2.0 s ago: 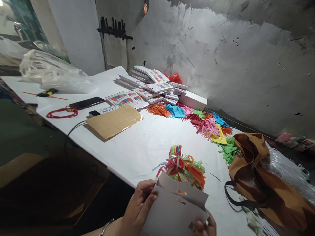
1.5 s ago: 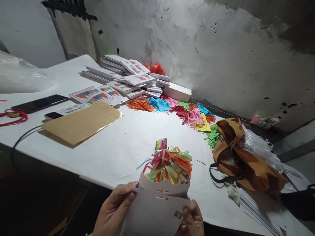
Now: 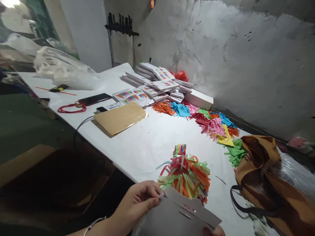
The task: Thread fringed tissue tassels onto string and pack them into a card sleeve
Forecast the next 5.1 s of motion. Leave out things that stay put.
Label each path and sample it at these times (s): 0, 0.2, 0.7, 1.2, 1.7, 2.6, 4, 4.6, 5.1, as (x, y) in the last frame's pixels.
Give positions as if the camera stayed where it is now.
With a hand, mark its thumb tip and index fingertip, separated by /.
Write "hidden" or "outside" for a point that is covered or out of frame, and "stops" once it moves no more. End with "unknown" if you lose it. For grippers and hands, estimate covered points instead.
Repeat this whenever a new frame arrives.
white card sleeve with hang slot: (177, 220) (177, 219) (175, 217) (169, 218) (171, 214) (167, 222) (163, 219) stops
left hand: (161, 201)/(156, 205) (162, 205)/(162, 198) (160, 198)/(157, 203) (164, 188)/(165, 192) (167, 180)/(163, 189) (169, 199)/(177, 200) (186, 183)/(178, 191) (184, 180)/(175, 187) (187, 187)/(178, 188)

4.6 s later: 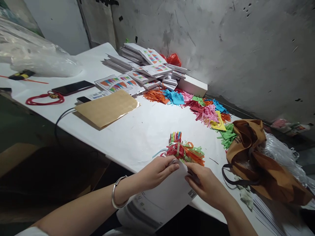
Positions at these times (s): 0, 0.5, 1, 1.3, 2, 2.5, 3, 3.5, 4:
white card sleeve with hang slot: (157, 200) (159, 201) (159, 202) (160, 202) (159, 201) (156, 203) (152, 201) (107, 171) (86, 155)
left hand: (180, 165)/(171, 172) (183, 171)/(174, 173) (182, 169)/(174, 174) (181, 172)/(176, 176) (171, 168)/(169, 177) (161, 170)/(162, 180) (155, 179)/(155, 186) (105, 153)/(112, 155) (73, 136)/(84, 148)
right hand: (188, 179)/(181, 172) (190, 177)/(183, 174) (190, 179)/(188, 179) (185, 183)/(187, 183) (187, 190)/(185, 196) (194, 198)/(183, 200) unknown

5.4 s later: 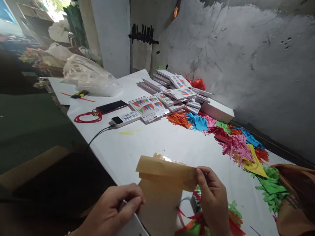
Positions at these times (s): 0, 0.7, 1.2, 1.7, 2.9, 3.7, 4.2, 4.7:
white card sleeve with hang slot: (132, 226) outside outside outside outside outside outside outside
brown sticker sheet: (165, 184) (160, 183) (161, 181) (163, 178) (166, 144) stops
left hand: (142, 197)/(145, 203) (167, 194)/(173, 193) (169, 195)/(171, 199) (168, 190)/(170, 190) (115, 177)/(120, 181) outside outside outside
right hand: (198, 171)/(194, 173) (180, 197)/(177, 199) (187, 199)/(180, 198) (201, 210)/(207, 195) (167, 166)/(174, 145) outside outside outside

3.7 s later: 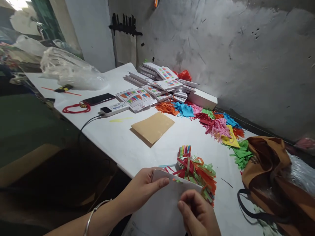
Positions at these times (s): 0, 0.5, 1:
right hand: (182, 200)/(181, 208) (181, 196)/(177, 201) (182, 193)/(210, 177)

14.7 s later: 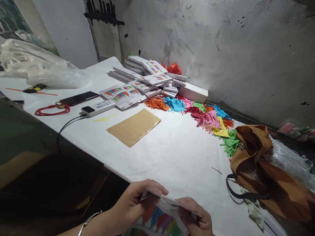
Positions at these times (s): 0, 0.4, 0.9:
left hand: (157, 201)/(161, 200) (162, 203)/(161, 198) (159, 211)/(163, 197)
right hand: (179, 208)/(179, 208) (176, 204)/(176, 198) (181, 211)/(177, 203)

